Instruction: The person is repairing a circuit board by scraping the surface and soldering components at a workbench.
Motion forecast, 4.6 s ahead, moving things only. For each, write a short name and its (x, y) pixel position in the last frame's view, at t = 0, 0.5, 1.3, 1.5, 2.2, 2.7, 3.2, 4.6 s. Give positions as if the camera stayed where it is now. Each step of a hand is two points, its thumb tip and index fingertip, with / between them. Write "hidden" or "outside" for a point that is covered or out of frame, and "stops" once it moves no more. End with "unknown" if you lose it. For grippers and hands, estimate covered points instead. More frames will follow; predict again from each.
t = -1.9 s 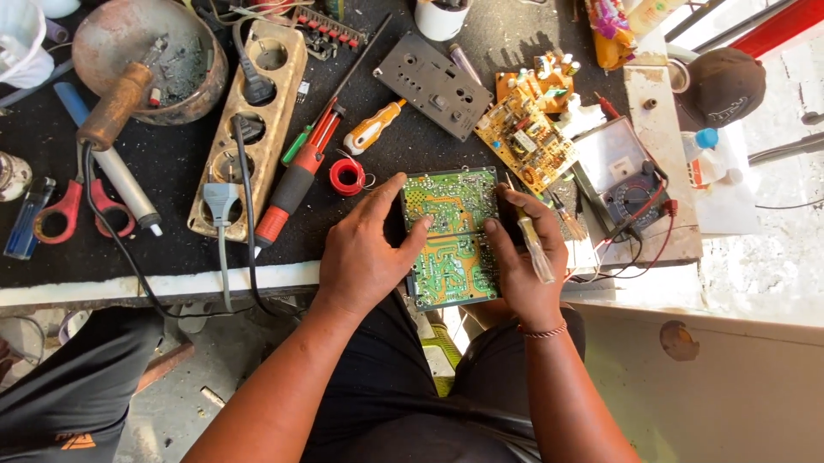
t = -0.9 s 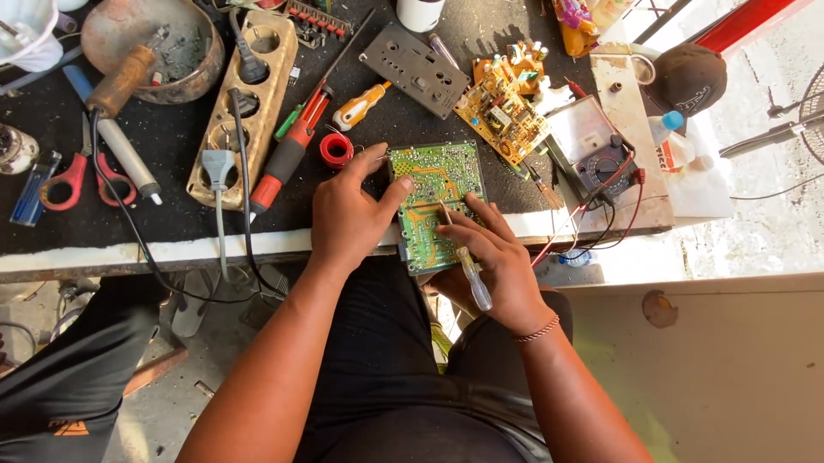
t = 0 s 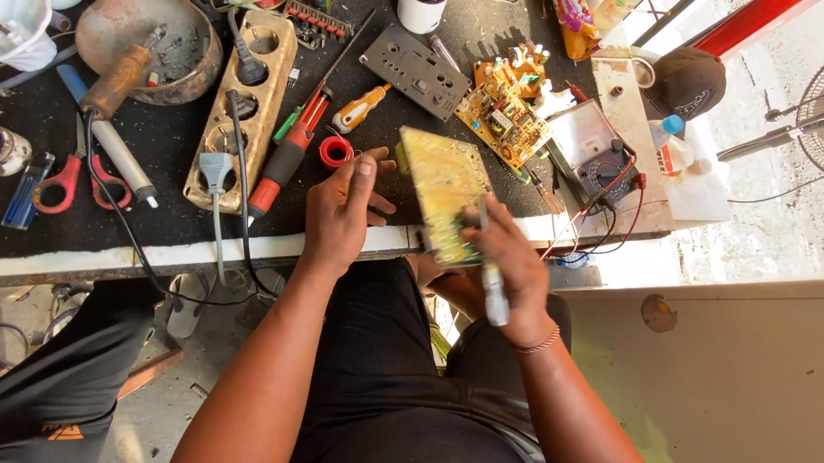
green circuit board: (448, 193) (432, 216) stops
clear-handled tester screwdriver: (491, 270) (492, 277) (471, 217) (474, 214) (480, 217) (481, 222) (480, 216) (476, 213)
left hand: (367, 159)/(383, 150) (404, 192)/(381, 159) (404, 196)/(392, 146) (406, 190)/(393, 144) (399, 171)/(393, 150) stops
right hand: (443, 277)/(466, 236) (453, 297)/(463, 233) (444, 205)/(449, 187) (446, 203)/(451, 187) (455, 208)/(461, 188) (448, 211)/(456, 197) (448, 205)/(453, 191) (446, 203)/(450, 187)

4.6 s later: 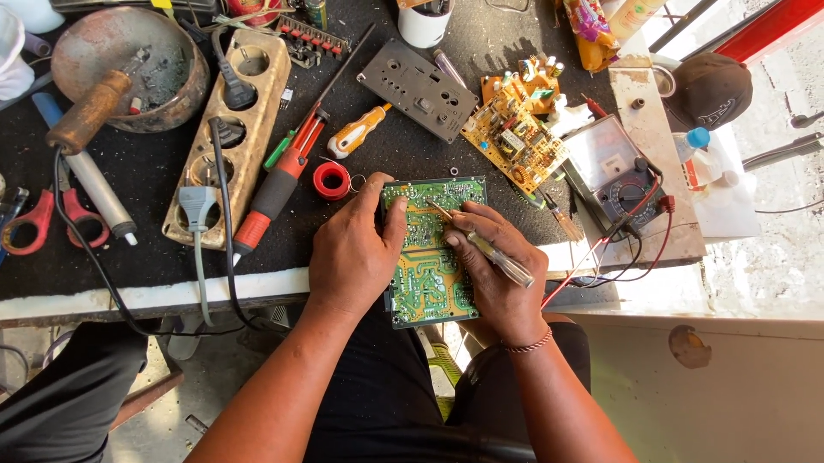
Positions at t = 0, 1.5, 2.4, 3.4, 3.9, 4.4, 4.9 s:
clear-handled tester screwdriver: (485, 247) (495, 247) (492, 253) (458, 261) stops
right hand: (451, 235)/(455, 218) (462, 229)/(467, 217) (461, 232)/(464, 221) (437, 262)/(438, 236) (439, 261)/(441, 236) (450, 258)/(452, 234) (443, 255)/(446, 234)

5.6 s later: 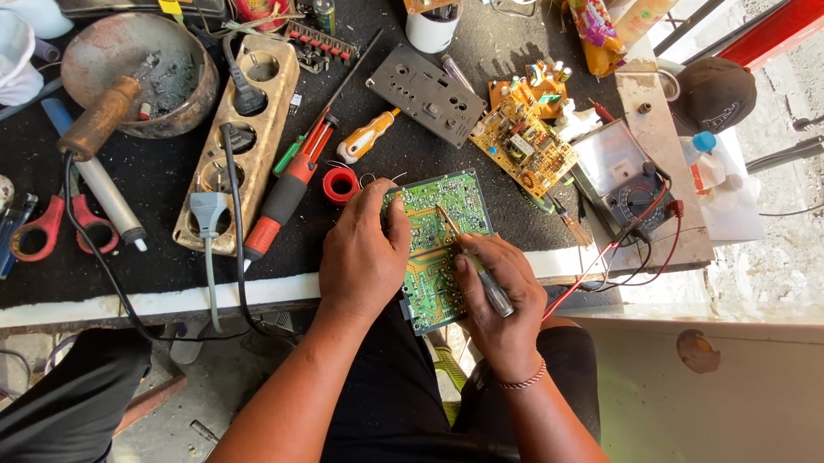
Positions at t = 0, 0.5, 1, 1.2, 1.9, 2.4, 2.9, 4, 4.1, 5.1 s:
clear-handled tester screwdriver: (478, 265) (476, 268) (481, 269) (479, 269) (482, 268) (472, 271) (476, 271) (542, 232) (553, 216) (520, 208)
left hand: (397, 201)/(392, 184) (397, 201)/(393, 183) (396, 200)/(394, 183) (396, 201)/(393, 184) (396, 202)/(393, 184) (396, 201)/(392, 185) (396, 202)/(392, 185) (395, 199)/(395, 179) (397, 198)/(397, 178) (401, 218)/(393, 180)
right hand: (460, 260)/(464, 240) (458, 266)/(461, 248) (462, 262)/(466, 245) (462, 264)/(464, 247) (464, 262)/(466, 248) (454, 266)/(455, 250) (459, 265)/(459, 252) (519, 230)/(526, 206) (525, 215)/(523, 192) (493, 211)/(497, 201)

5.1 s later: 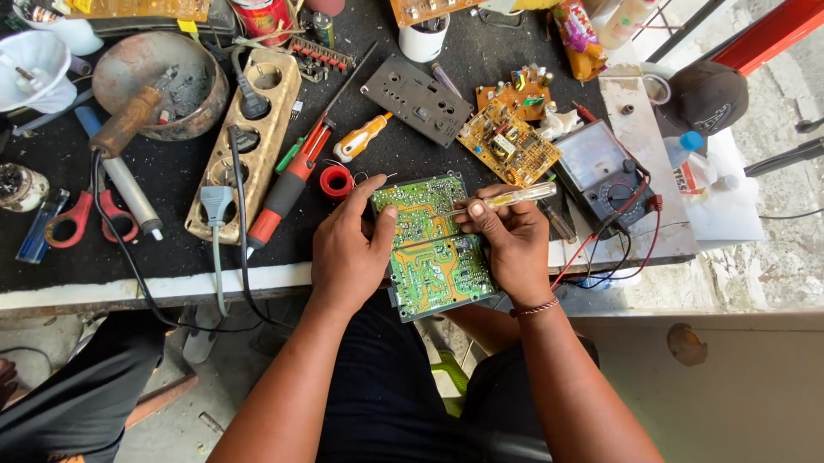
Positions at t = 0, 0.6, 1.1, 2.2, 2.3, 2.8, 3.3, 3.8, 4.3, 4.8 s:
clear-handled tester screwdriver: (500, 201) (495, 214) (490, 219) (474, 265) (468, 276) (459, 282) (459, 280) (467, 280) stops
right hand: (474, 203)/(480, 195) (463, 217)/(474, 209) (457, 219)/(469, 216) (440, 259)/(444, 250) (439, 267)/(438, 253) (433, 272)/(428, 254) (433, 270)/(427, 254) (440, 271)/(437, 252) (438, 269)/(435, 250) (443, 267)/(442, 245)

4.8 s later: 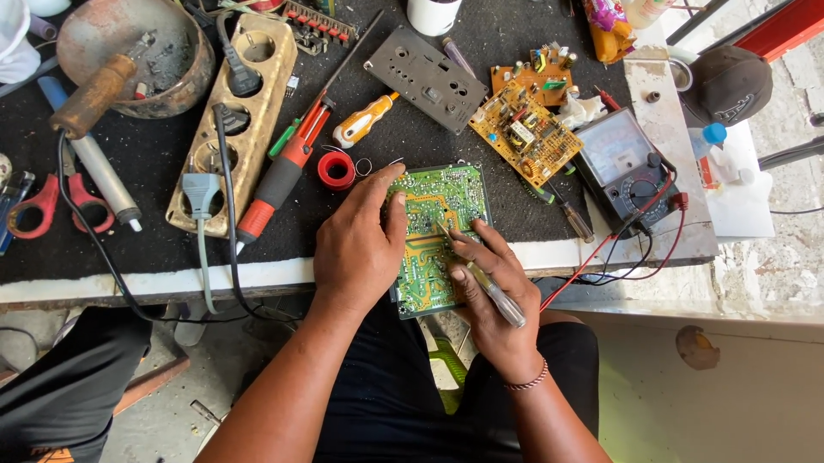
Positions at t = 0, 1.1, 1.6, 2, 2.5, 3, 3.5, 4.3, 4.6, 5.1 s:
clear-handled tester screwdriver: (483, 279) (478, 279) (474, 277) (476, 271) (481, 271) (469, 284) (466, 287) stops
right hand: (455, 267)/(455, 243) (448, 269)/(449, 246) (447, 266)/(448, 245) (449, 260)/(451, 240) (451, 262)/(452, 243) (437, 274)/(437, 251) (440, 276)/(430, 262) (441, 275)/(428, 264) stops

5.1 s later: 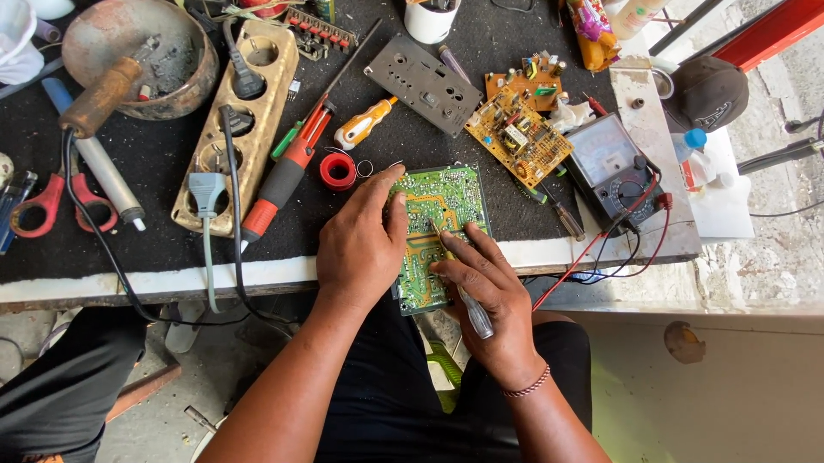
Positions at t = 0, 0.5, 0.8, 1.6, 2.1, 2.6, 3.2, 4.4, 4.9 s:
green circuit board: (439, 239) (439, 238) (439, 239) (445, 237) (446, 248) (481, 283) (465, 312) stops
clear-handled tester screwdriver: (462, 286) (463, 285) (471, 283) (508, 242) (526, 266) (571, 305) (565, 346) (566, 337) (566, 340)
left hand: (399, 195)/(403, 163) (399, 195)/(403, 164) (400, 195)/(401, 165) (393, 202)/(399, 170) (390, 218)/(383, 178) (443, 293)/(429, 226) (458, 293)/(429, 252) (464, 309)/(417, 235) (463, 312)/(421, 237)
right hand: (442, 275)/(428, 265) (442, 275)/(429, 266) (446, 270)/(436, 257) (477, 235)/(491, 213) (493, 255)/(509, 232) (536, 292)/(546, 270) (527, 332)/(542, 303) (528, 320)/(537, 293) (528, 323)/(534, 295)

